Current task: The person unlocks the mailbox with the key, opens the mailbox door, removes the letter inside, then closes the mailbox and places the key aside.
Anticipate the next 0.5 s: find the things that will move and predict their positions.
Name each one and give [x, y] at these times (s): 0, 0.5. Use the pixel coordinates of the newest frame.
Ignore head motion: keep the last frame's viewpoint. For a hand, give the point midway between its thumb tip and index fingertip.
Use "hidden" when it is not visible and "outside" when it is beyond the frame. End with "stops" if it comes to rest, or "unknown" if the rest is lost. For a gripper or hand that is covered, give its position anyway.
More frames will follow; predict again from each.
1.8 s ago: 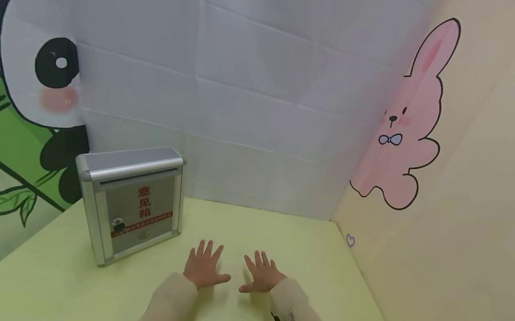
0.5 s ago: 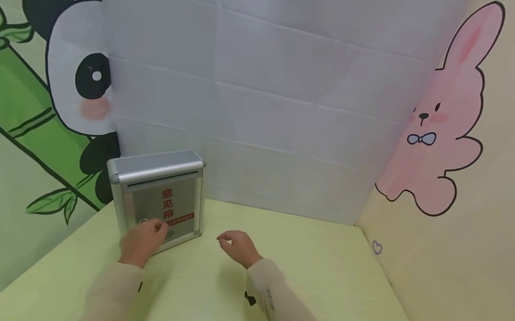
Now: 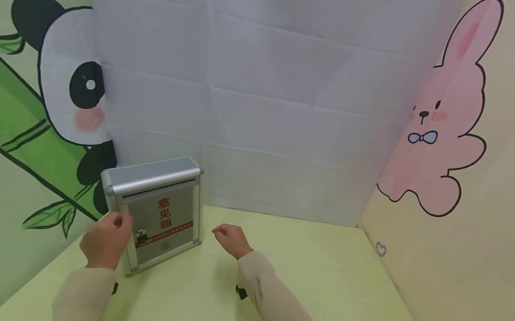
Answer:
left hand: [118, 222] [105, 202]
right hand: [208, 232] [201, 208]

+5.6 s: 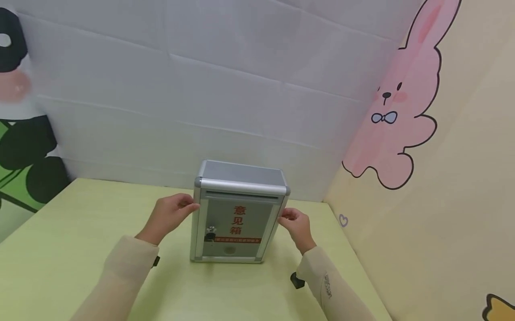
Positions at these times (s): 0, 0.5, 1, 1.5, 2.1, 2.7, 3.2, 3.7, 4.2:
left hand: [191, 205] [189, 209] [189, 214] [189, 219] stops
right hand: [271, 215] [272, 217] [273, 216] [248, 238] [211, 240] [206, 239] stops

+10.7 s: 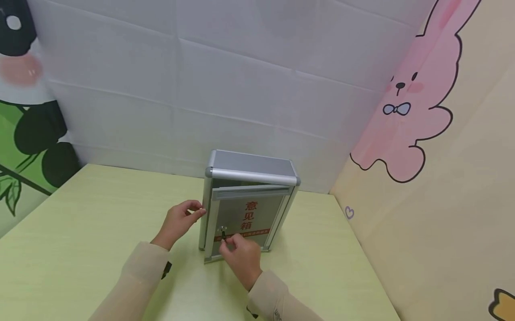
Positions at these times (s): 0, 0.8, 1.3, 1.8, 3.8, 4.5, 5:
black-headed key: [224, 235] [226, 240] [227, 242] [229, 245] [235, 251] stops
right hand: [219, 242] [221, 247] [223, 251] [225, 253] [233, 257] stops

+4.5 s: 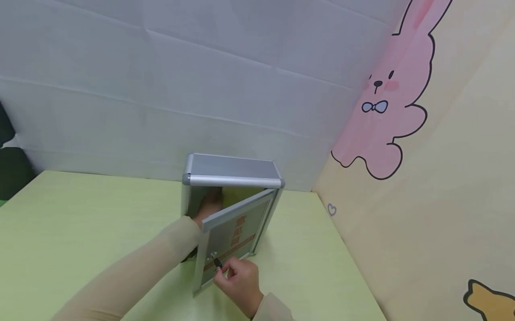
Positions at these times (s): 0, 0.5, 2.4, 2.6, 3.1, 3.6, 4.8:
yellow envelopes: [237, 195] [238, 195] [230, 203] [228, 203] [226, 204] [220, 205] [185, 229]
left hand: [217, 186] [219, 189] [216, 211] [215, 212] [212, 211] [203, 208] [175, 203]
right hand: [216, 271] [216, 271] [215, 270] [214, 270] [214, 270] [214, 269] [206, 265]

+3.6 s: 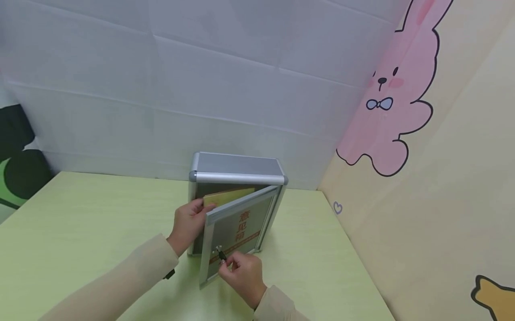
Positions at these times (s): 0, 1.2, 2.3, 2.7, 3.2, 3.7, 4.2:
silver metal mailbox: [235, 207] [230, 204] [233, 201] [232, 202] [232, 201] [231, 203] [225, 191]
black-headed key: [222, 255] [215, 252] [216, 247] [215, 247] [216, 248] [216, 247] [206, 232]
yellow envelopes: [224, 200] [195, 224] [185, 229] [180, 231] [174, 234] [169, 236] [154, 227]
left hand: [209, 205] [182, 200] [164, 201] [159, 202] [151, 203] [147, 204] [135, 193]
right hand: [219, 263] [212, 260] [212, 255] [213, 255] [213, 256] [213, 255] [203, 240]

